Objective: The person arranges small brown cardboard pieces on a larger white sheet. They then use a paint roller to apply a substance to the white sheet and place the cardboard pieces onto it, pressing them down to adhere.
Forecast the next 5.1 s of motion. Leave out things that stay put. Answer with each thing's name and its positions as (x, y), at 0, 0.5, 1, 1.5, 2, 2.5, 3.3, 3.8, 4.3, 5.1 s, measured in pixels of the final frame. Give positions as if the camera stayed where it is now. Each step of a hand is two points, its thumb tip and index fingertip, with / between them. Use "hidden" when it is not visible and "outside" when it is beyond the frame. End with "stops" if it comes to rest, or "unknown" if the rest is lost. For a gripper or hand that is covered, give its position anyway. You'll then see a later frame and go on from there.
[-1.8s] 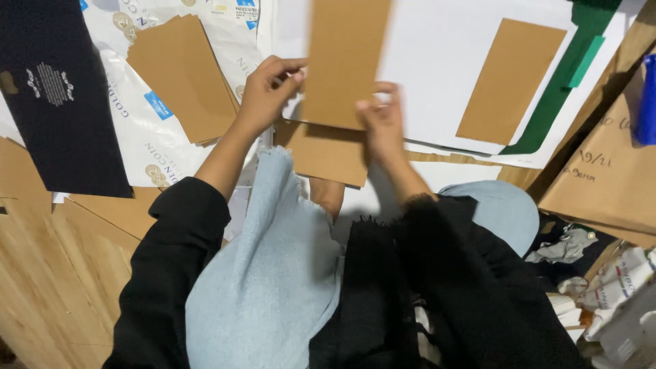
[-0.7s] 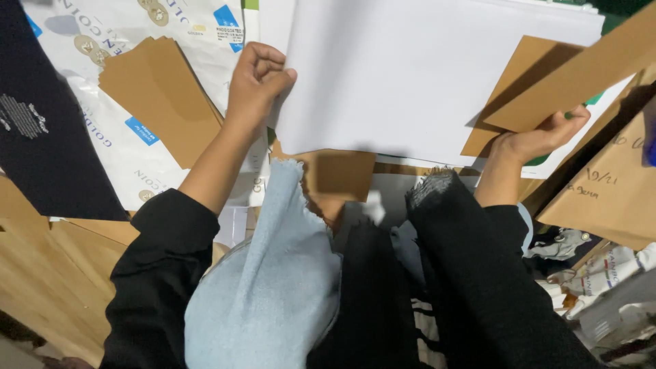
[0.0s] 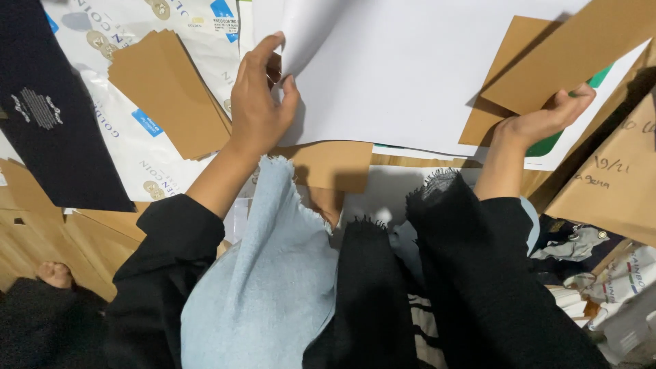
brown cardboard rectangle: (569, 53) (563, 72) (492, 54) (306, 76) (294, 70) (296, 68) (301, 83) (302, 86) (299, 87) (299, 75)
large white sheet: (415, 64) (407, 69) (398, 72) (410, 78) stops
left hand: (284, 80)/(276, 39) (276, 85)/(278, 36) (279, 78)/(277, 32) (251, 68)/(252, 54) (263, 63)/(257, 62) (262, 61)/(257, 68) (267, 69)/(263, 77) (264, 67)/(262, 76) (260, 64)/(260, 68) (265, 59)/(262, 61)
right hand: (574, 94)/(565, 101) (573, 105)/(578, 105) (495, 98)/(515, 85) (335, 127)/(337, 107) (325, 119)/(333, 95) (327, 119)/(332, 91) (331, 125)/(336, 95) (332, 128)/(338, 98) (331, 130)/(338, 101) (330, 121)/(336, 88)

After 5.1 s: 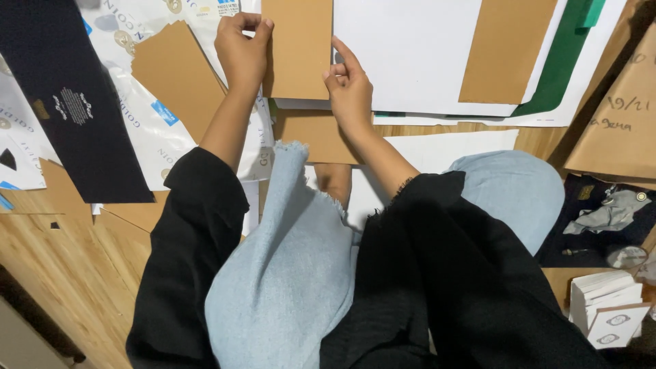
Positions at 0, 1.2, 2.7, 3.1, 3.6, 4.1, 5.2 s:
left hand: (266, 21)/(264, 25) (273, 25)/(264, 30) (250, 99)/(255, 84) (268, 89)/(265, 83) (261, 81)/(265, 83) (263, 92)/(262, 83) (325, 89)/(331, 26)
right hand: (330, 76)/(333, 42) (333, 73)/(331, 43) (321, 76)/(315, 74) (313, 94)/(317, 75) (314, 95)/(318, 76) (346, 77)/(344, 63) (485, 36)/(515, 10)

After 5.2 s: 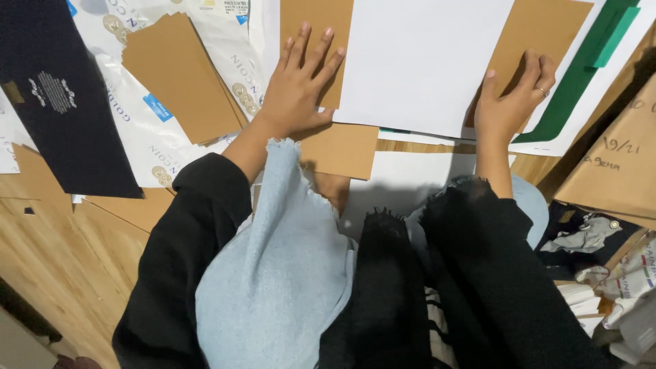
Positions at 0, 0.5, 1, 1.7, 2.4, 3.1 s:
left hand: (332, 107)/(346, 48) (333, 106)/(347, 48) (331, 46)/(323, 8) outside outside outside
right hand: (496, 72)/(529, 53) (497, 71)/(529, 51) (510, 58)/(539, 40) (513, 52)/(540, 34) stops

